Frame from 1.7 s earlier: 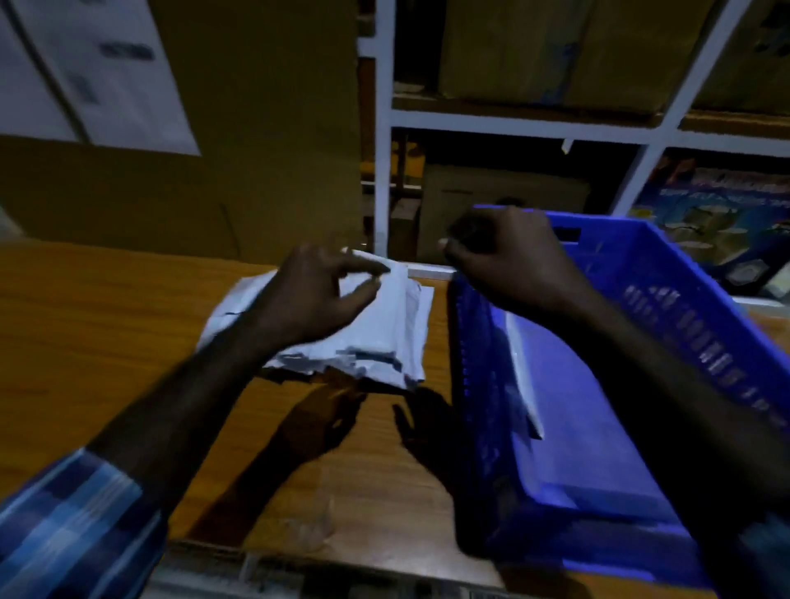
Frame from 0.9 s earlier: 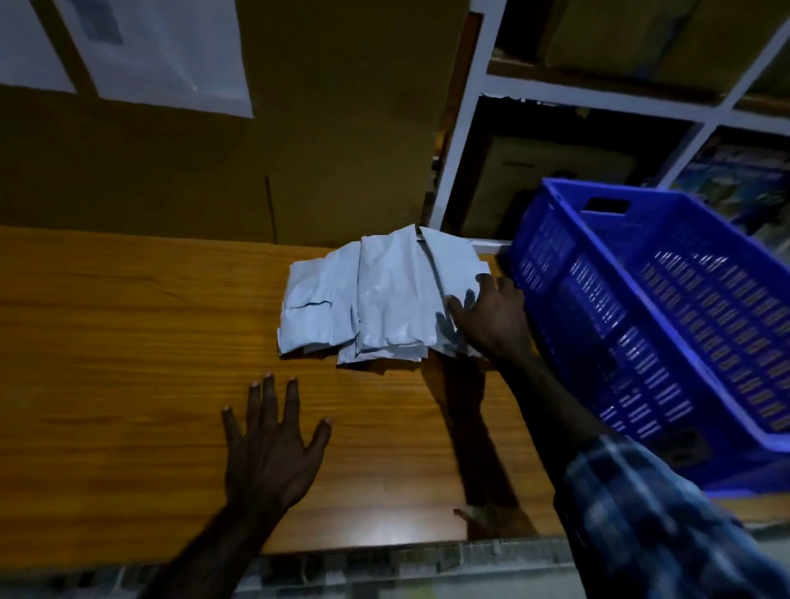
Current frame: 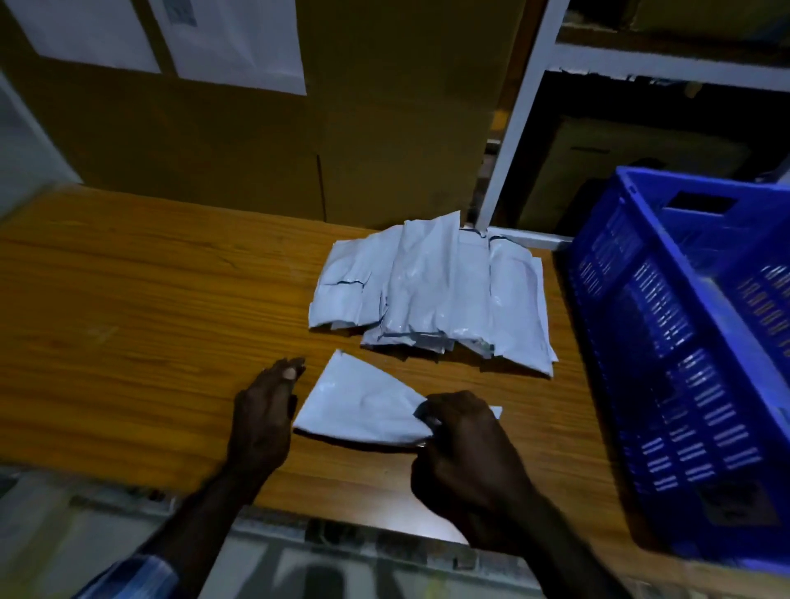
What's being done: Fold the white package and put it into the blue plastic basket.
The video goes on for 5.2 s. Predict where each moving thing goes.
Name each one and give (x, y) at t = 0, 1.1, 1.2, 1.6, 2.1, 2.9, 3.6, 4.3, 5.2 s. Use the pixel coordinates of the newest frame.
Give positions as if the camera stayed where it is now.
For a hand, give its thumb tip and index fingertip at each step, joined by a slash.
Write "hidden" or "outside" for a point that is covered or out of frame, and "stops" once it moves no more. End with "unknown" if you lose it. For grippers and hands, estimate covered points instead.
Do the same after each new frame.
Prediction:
white plastic mailer package: (385, 405) (399, 431) (398, 432) (397, 428) (393, 429) (390, 425) (388, 427) stops
left hand: (289, 369)/(306, 361) (337, 417)/(346, 379) (337, 416)/(345, 378) (350, 405)/(357, 371) (363, 405)/(373, 379) (385, 423)/(396, 397) (408, 426)/(415, 400) (379, 425)/(391, 395) (369, 414)/(383, 389)
right hand: (440, 456)/(422, 426) (356, 420)/(371, 384) (356, 422)/(371, 386) (373, 415)/(389, 385) (380, 423)/(396, 394) (406, 431)/(422, 406) (430, 421)/(450, 398) (400, 424)/(420, 398) (383, 425)/(400, 400)

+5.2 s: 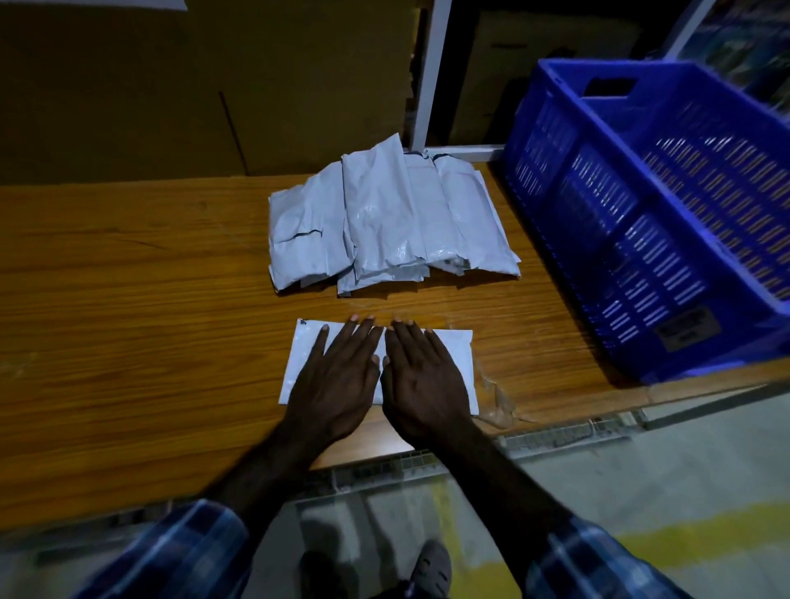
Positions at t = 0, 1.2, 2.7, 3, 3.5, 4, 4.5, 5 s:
white plastic mailer package: (379, 367) (385, 367) (347, 371) stops
left hand: (374, 355)/(375, 330) (354, 342)/(344, 320) (404, 370)/(405, 343) (403, 366)/(406, 342) (381, 380)/(384, 347) (370, 375)/(363, 339) (365, 375)/(359, 341) (352, 368)/(349, 340)
right hand: (389, 362)/(396, 335) (434, 347)/(445, 312) (418, 387)/(429, 351) (418, 395)/(424, 347) (399, 387)/(399, 350) (403, 387)/(405, 333) (381, 386)/(388, 342) (363, 374)/(365, 339)

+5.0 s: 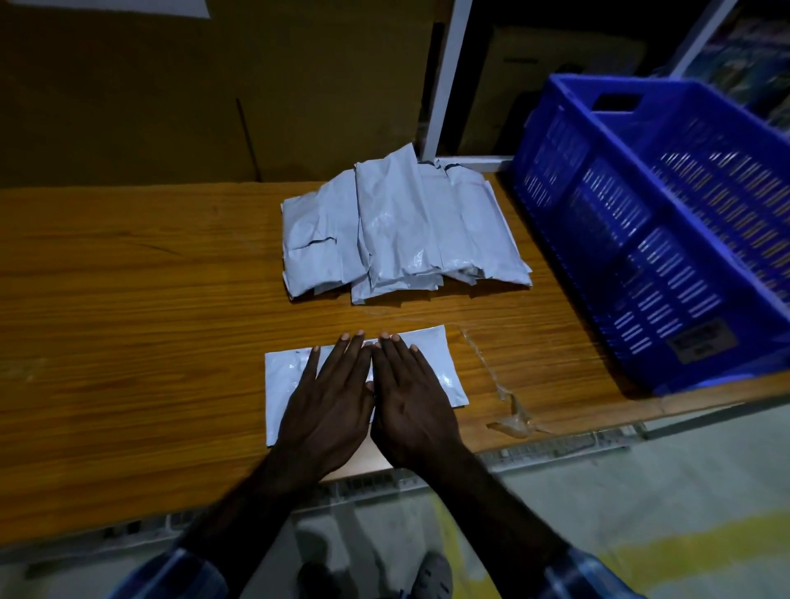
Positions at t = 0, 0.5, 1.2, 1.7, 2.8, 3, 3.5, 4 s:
left hand: (369, 376)/(363, 348) (351, 385)/(335, 350) (322, 384)/(314, 348) (308, 381)/(304, 345) (339, 374)/(333, 337) (343, 370)/(329, 323) (339, 367)/(331, 328) (347, 378)/(336, 337)
right hand: (379, 382)/(380, 348) (362, 381)/(364, 351) (339, 390)/(338, 351) (332, 389)/(330, 348) (395, 362)/(407, 326) (409, 360)/(421, 325) (412, 360)/(421, 327) (386, 369)/(401, 335)

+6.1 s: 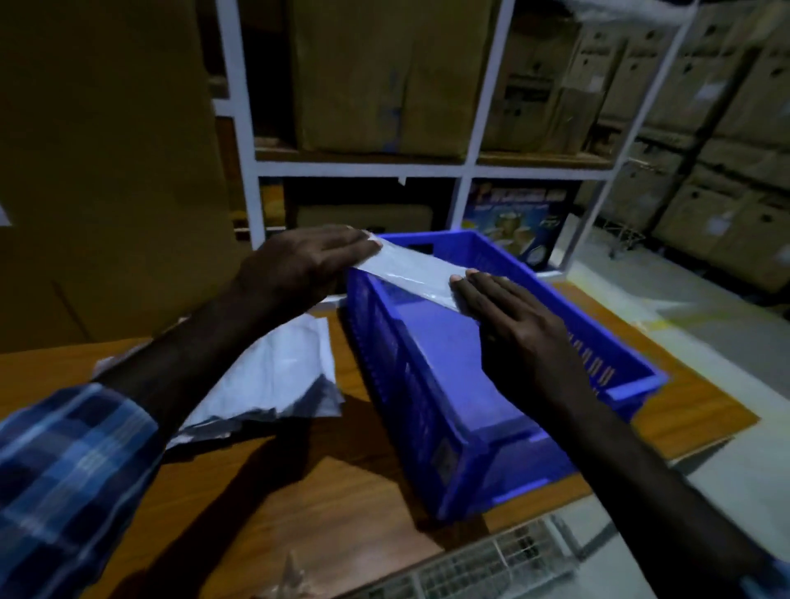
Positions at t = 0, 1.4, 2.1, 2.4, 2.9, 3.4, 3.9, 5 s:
white plastic mailer package: (417, 272) (423, 350) (452, 354) (452, 354) hidden hidden hidden hidden
white plastic mailer package: (202, 358) (202, 358) (202, 358) (202, 358) (202, 358) (202, 358) (133, 355) (173, 522)
left hand: (347, 257)/(372, 237) (397, 304)/(403, 311) (419, 264)/(429, 253) (355, 307)/(361, 285) (116, 536)/(78, 525) (80, 532)/(27, 516) (18, 525)/outside (80, 560)/(87, 515)
right hand: (492, 317)/(463, 282) (428, 373)/(423, 343) (450, 265)/(446, 258) (378, 268)/(374, 262) (195, 424)/(210, 406) (163, 397)/(205, 356) (153, 382)/(152, 361) (107, 549)/(126, 506)

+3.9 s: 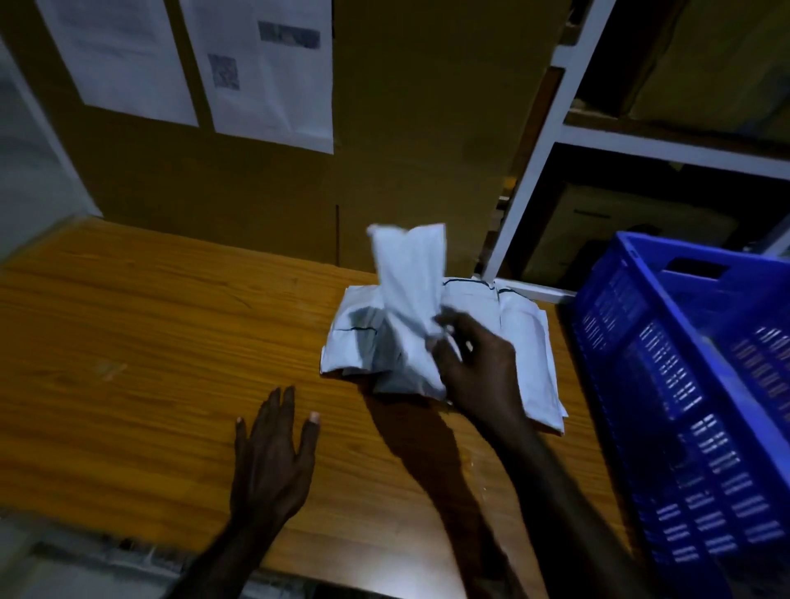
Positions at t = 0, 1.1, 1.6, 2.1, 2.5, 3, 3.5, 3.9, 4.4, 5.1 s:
white plastic mailer package: (411, 303) (396, 461) (395, 462) (393, 464) (390, 462) (391, 465) (378, 473) stops
left hand: (315, 416)/(292, 384) (336, 460)/(337, 420) (367, 451)/(367, 429) (367, 453)/(371, 425) (384, 453)/(383, 422) (385, 459)/(386, 418) (378, 466)/(381, 430) (380, 463)/(392, 428) (399, 473)/(408, 438) (392, 469)/(396, 439)
right hand: (435, 338)/(437, 317) (354, 462)/(366, 429) (384, 452)/(397, 431) (384, 459)/(397, 429) (412, 454)/(426, 427) (411, 461)/(425, 425) (402, 481)/(418, 446) (394, 467)/(411, 435) (435, 483)/(461, 454) (417, 488)/(435, 448)

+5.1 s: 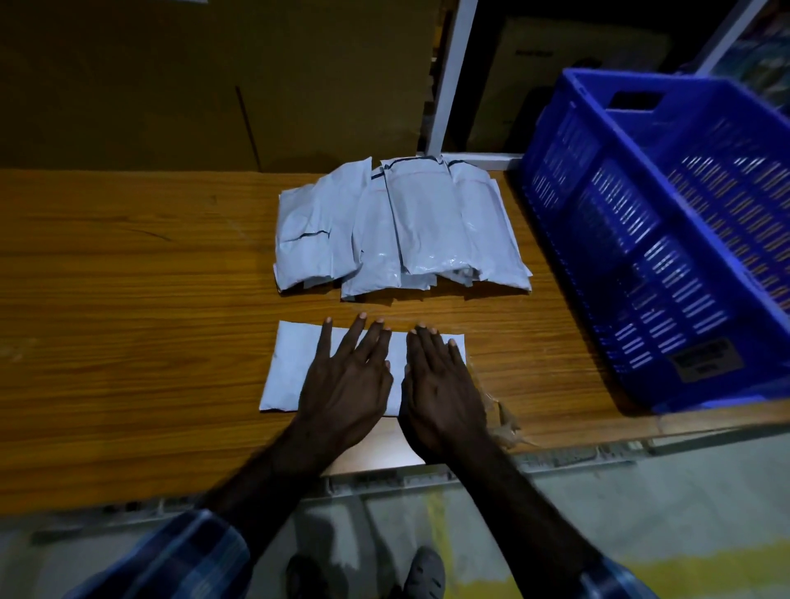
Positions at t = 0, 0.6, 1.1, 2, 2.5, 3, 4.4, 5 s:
white plastic mailer package: (367, 372) (367, 369) (368, 369) (368, 369) (368, 369) (368, 370) (364, 371) (353, 325)
left hand: (383, 363)/(379, 336) (364, 359)/(360, 334) (356, 364)/(356, 331) (337, 360)/(344, 329) (348, 354)/(342, 314) (351, 362)/(348, 330) (348, 376)/(340, 315) (290, 349)/(303, 329)
right hand: (411, 372)/(418, 334) (388, 369)/(395, 337) (379, 368)/(390, 335) (353, 364)/(363, 335) (393, 351)/(404, 316) (392, 364)/(403, 330) (400, 373)/(407, 325) (420, 333)/(407, 314)

